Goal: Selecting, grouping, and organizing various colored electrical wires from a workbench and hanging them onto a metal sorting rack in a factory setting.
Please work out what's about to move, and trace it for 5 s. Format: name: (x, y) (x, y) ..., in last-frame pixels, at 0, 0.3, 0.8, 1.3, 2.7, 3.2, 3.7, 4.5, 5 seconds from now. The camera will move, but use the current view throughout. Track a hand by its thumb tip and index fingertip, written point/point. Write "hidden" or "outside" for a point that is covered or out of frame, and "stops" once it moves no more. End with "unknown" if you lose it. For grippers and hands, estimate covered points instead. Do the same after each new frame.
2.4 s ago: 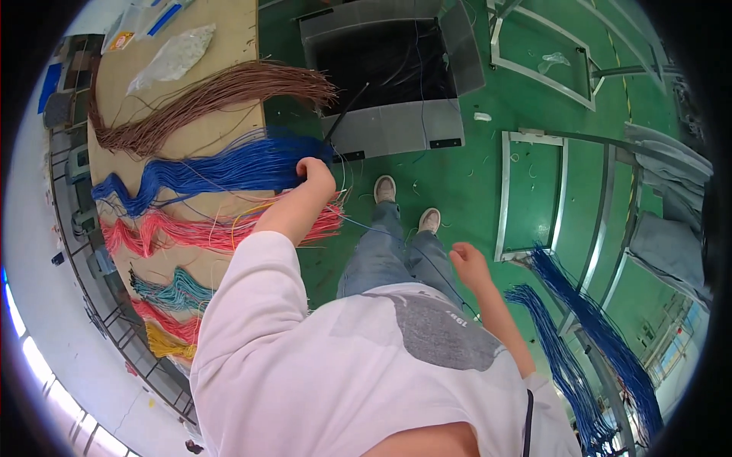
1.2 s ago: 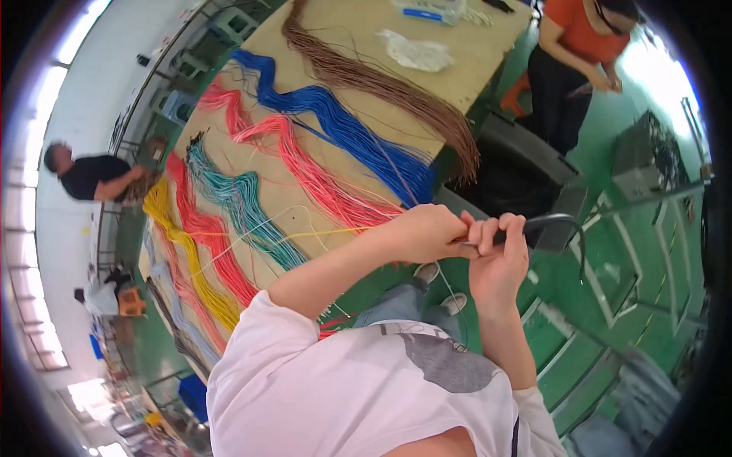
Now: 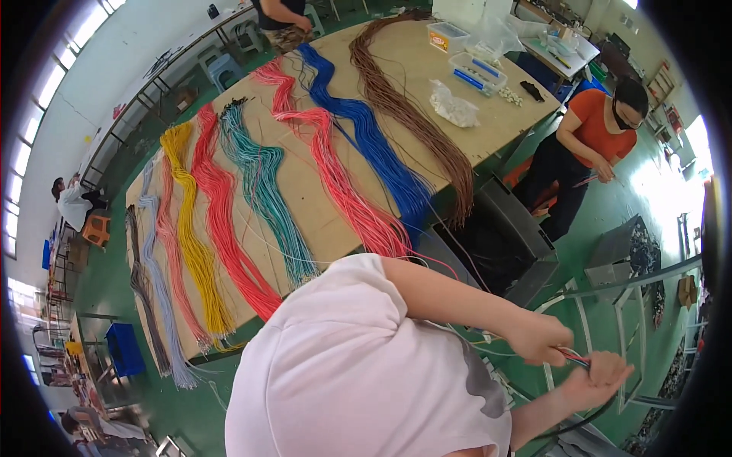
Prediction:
black-sleeved multicolored wire harness: (600, 400) (586, 364) (599, 360) (606, 395) (541, 322) (630, 257) (611, 168) (610, 420) hidden
left hand: (557, 358)/(543, 359) (547, 356)/(532, 357) (540, 348)/(525, 353) (547, 344)/(531, 345) (501, 228)/(480, 247) (631, 165)/(628, 178) (619, 149)/(622, 160) (607, 422)/(590, 425) unknown
right hand: (631, 362)/(609, 379) (623, 346)/(602, 368) (603, 335)/(581, 356) (628, 385)/(606, 397) (570, 433)/(566, 439) (557, 352)/(501, 360) unknown

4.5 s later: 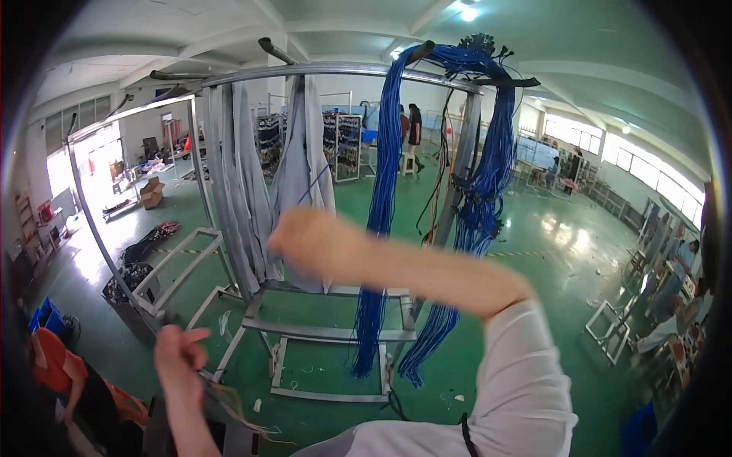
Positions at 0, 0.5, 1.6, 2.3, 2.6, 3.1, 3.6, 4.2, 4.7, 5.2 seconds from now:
black-sleeved multicolored wire harness: (169, 326) (311, 280) (170, 354) (189, 295) (248, 238) (365, 84) (350, 34) (228, 231) (164, 293) (129, 167)
blue wire bundle with black connectors: (463, 59) (463, 59) (463, 59) (463, 59) (463, 59) (463, 59) (470, 47) (424, 60) stops
left hand: (171, 328)/(185, 341) (288, 294)/(307, 313) (145, 370)/(162, 382) (197, 298)/(213, 298) (260, 234)/(268, 247) (408, 91)/(399, 100) (391, 17)/(388, 28) (197, 200)/(199, 219) (132, 301)/(137, 320) (87, 134)/(88, 142)
right hand: (297, 243)/(288, 234) (409, 116)/(364, 105) (286, 133)/(284, 140) (273, 153)/(263, 160) outside outside outside (343, 311)/(328, 306) (195, 316)/(203, 320) (152, 224)/(152, 233)

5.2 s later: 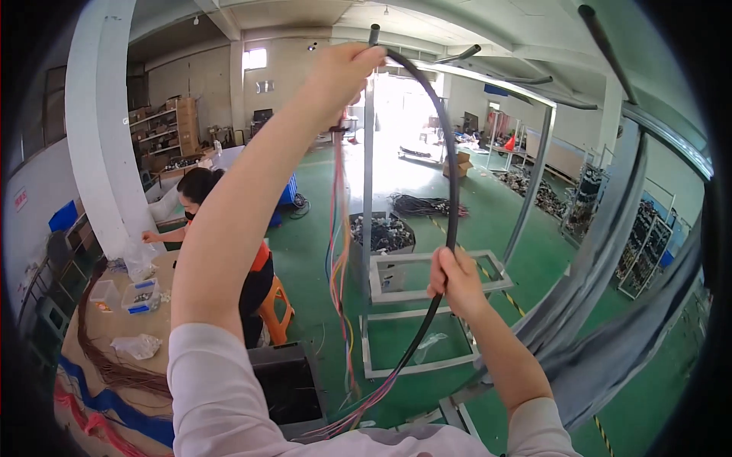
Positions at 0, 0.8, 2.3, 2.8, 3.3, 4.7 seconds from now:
black-sleeved multicolored wire harness: (451, 154) hidden hidden hidden hidden (463, 116)
left hand: (382, 57)/(384, 72) (426, 60)/(434, 60) unknown
right hand: (441, 255)/(433, 263) (436, 293)/(443, 271) unknown

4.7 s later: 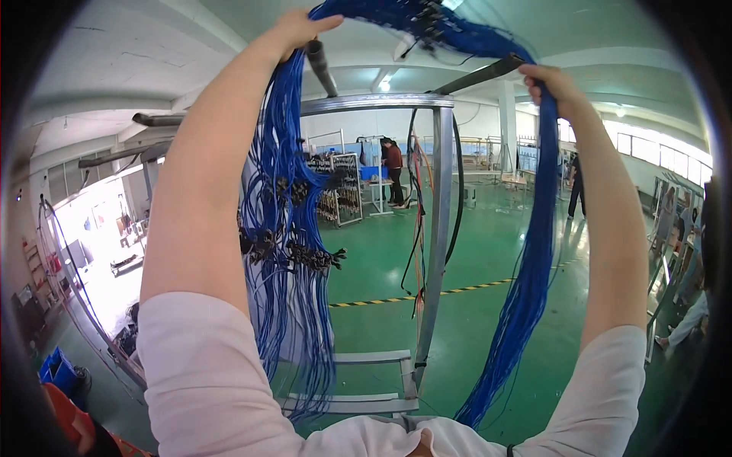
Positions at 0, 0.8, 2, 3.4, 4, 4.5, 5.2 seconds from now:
blue wire bundle with black connectors: (429, 23) (342, 187) (374, 76) (325, 336) (289, 147) (383, 49) (384, 45)
left hand: (340, 18)/(322, 34) (332, 311)/(321, 285) (257, 175)/(253, 186) (347, 359)/(346, 356) (305, 375)/(297, 371) (330, 100)/(283, 85) (304, 84)/(291, 92)
right hand: (523, 67)/(526, 74) (498, 120)/(495, 124) (477, 204)/(485, 212) (451, 334)/(454, 331) (458, 322)/(461, 303) (464, 115)/(475, 116) (489, 103)/(490, 106)

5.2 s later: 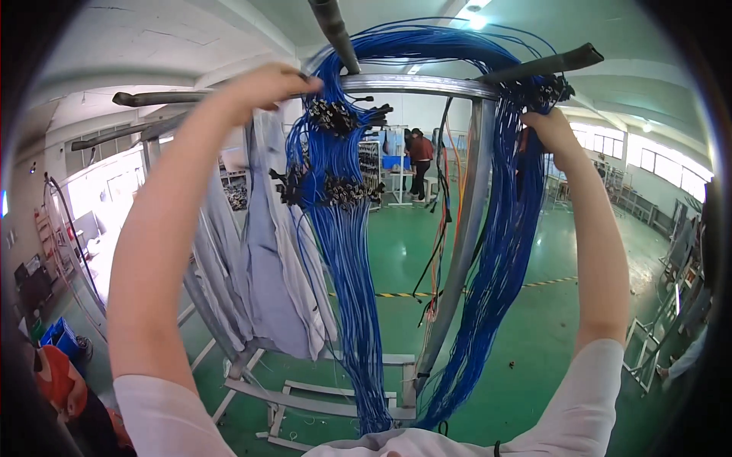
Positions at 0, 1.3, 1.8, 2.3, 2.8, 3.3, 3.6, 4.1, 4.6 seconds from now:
blue wire bundle with black connectors: (417, 46) (434, 48) (435, 51) (427, 42) stops
single blue wire: hidden hidden (579, 97) (288, 93) (247, 98) (279, 87) outside (131, 243) outside
left hand: (322, 83)/(308, 89) (340, 75)/(333, 87) (336, 77)/(317, 83) (295, 118)/(289, 132) (221, 153)/(227, 159) (244, 153)/(243, 167) (279, 14)/outside (121, 267)/(127, 262) outside
right hand: (526, 121)/(526, 124) (344, 120)/(377, 114) (544, 96)/(549, 91) (597, 130)/(593, 112) (368, 48)/(360, 60) (456, 14)/(452, 25) outside (643, 260)/(603, 240) outside

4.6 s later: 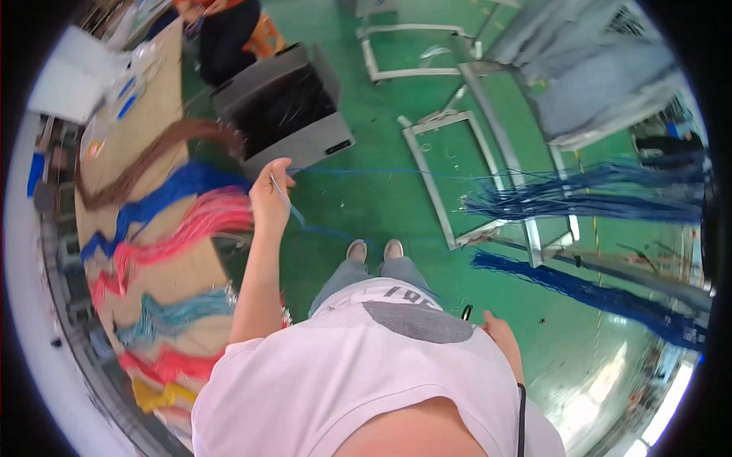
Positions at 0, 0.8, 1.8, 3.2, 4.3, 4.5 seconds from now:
single blue wire: (332, 171) (361, 336) (285, 395) (336, 421) (323, 450) (296, 447)
single gray wire: hidden hidden hidden (356, 455) (313, 452) (282, 444)
single light blue wire: hidden hidden hidden hidden outside (271, 452)
left hand: (283, 166)/(289, 167) (330, 413)/(331, 412) (316, 423)/(314, 421) (359, 454)/(364, 454) (321, 456)/(340, 456) (303, 437)/(310, 430)
right hand: (496, 306)/(489, 319) (453, 51)/(454, 53) (270, 391)/(283, 395) (310, 416)/(321, 418) (325, 448)/(315, 454) (280, 445)/(284, 442)

